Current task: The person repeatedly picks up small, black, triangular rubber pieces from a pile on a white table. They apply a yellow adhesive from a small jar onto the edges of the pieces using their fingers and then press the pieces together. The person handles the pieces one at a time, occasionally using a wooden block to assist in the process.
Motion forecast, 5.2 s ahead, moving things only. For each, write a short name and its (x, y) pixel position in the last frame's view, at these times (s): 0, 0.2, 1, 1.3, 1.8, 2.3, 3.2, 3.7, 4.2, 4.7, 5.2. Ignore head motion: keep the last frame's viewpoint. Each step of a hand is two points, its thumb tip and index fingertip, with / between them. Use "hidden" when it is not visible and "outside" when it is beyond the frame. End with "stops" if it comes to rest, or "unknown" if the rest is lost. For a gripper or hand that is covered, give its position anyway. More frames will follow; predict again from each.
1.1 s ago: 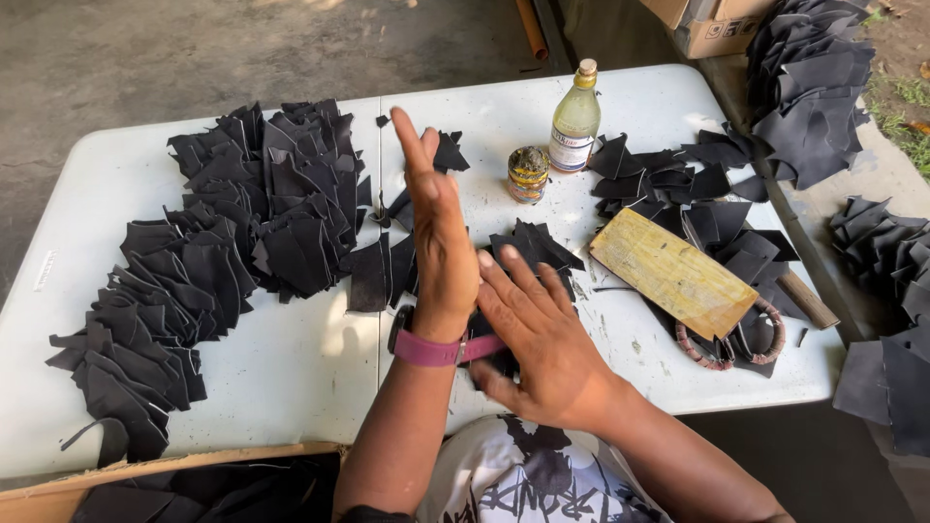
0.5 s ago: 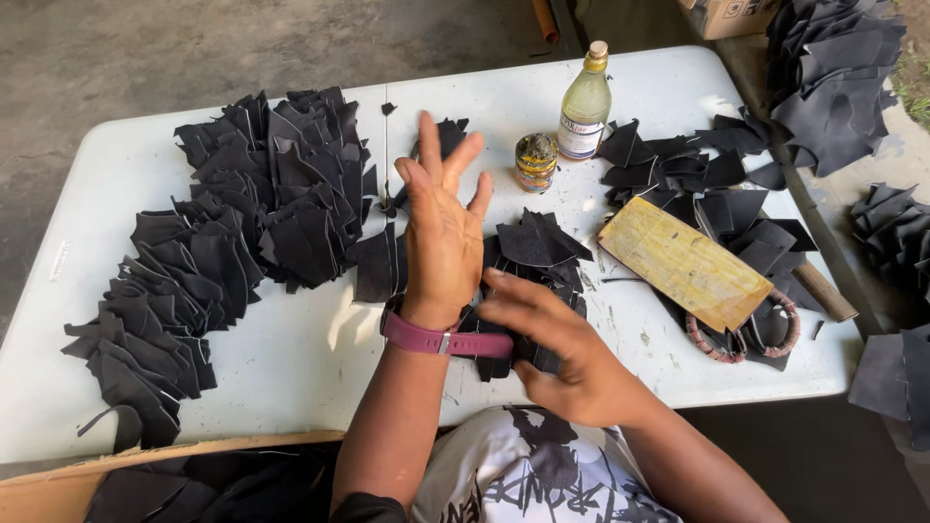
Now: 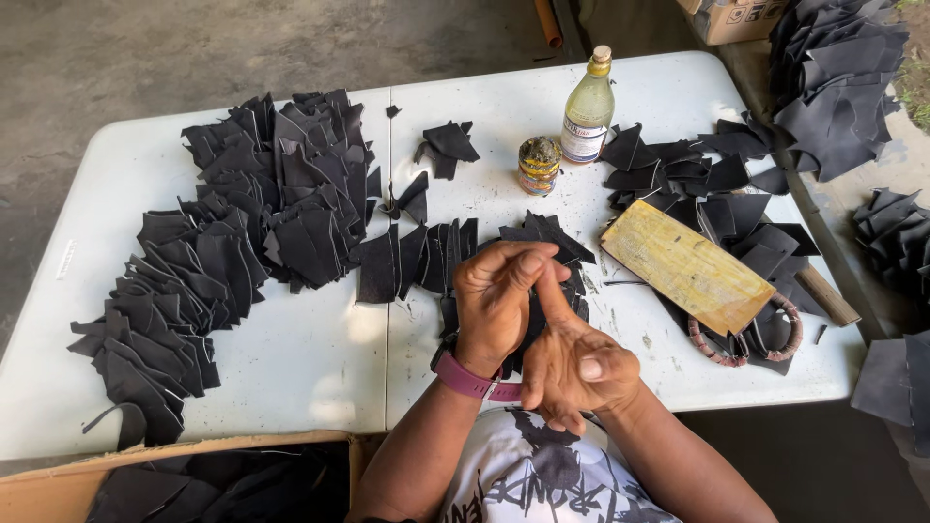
yellowish wooden block: (687, 267) (687, 267) (687, 267) (687, 267) (687, 267) (687, 267) (650, 264) (657, 269) stops
black triangular rubber piece: hidden hidden hidden hidden hidden hidden hidden hidden hidden (493, 311) (473, 294)
left hand: (537, 258)/(548, 250) (489, 230)/(501, 258) (525, 278)/(518, 251) (571, 275)/(573, 250) (532, 314)/(512, 325) (517, 376)/(517, 315) (524, 379)/(535, 316) (514, 357)/(514, 304) (502, 307)/(491, 280) (499, 310)/(488, 293) (430, 279)/(451, 290)
right hand: (589, 368)/(534, 258) (566, 378)/(514, 291) (589, 295)/(568, 254) (566, 331)/(562, 264) (644, 286)/(639, 273) (654, 312)/(696, 224) (642, 320)/(654, 240) (564, 347)/(564, 280) (581, 321)/(581, 288) (533, 329)/(539, 283) (527, 346)/(545, 299)

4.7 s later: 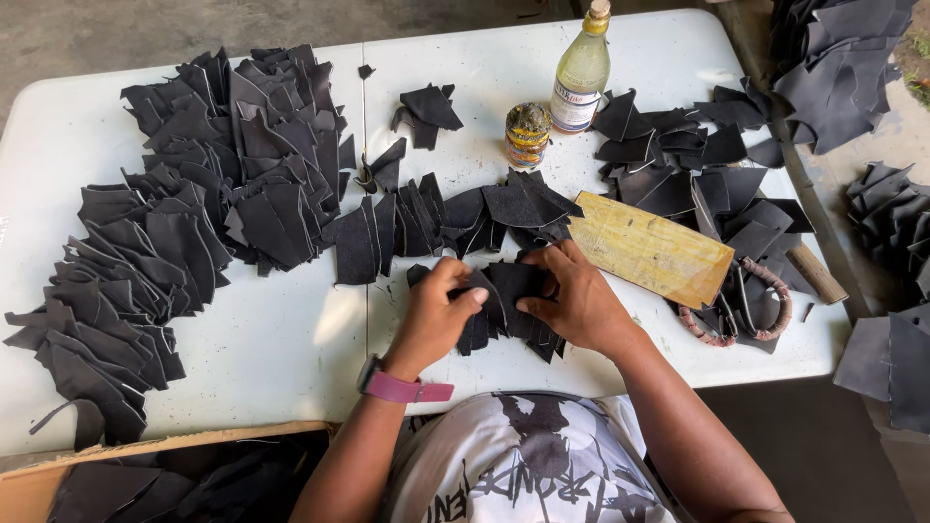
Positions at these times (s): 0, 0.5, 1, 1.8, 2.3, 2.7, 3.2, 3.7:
black triangular rubber piece: (478, 292) (456, 275) (493, 277) stops
black triangular rubber piece: (520, 292) (520, 300) (528, 308) (575, 307) (555, 296) (548, 287) (548, 297) (550, 297)
left hand: (484, 291)/(473, 273) (411, 260)/(433, 271) (494, 269)/(490, 264) (494, 279)/(495, 276) (503, 290)/(502, 265) (509, 298)/(509, 266) (509, 296)/(511, 270) (509, 293)/(510, 262)
right hand: (520, 310)/(526, 262) (513, 329)/(532, 279) (531, 314)/(554, 317) (594, 286)/(596, 282) (564, 285)/(557, 269) (543, 288)/(536, 249) (543, 291)/(538, 267) (544, 291)/(537, 256)

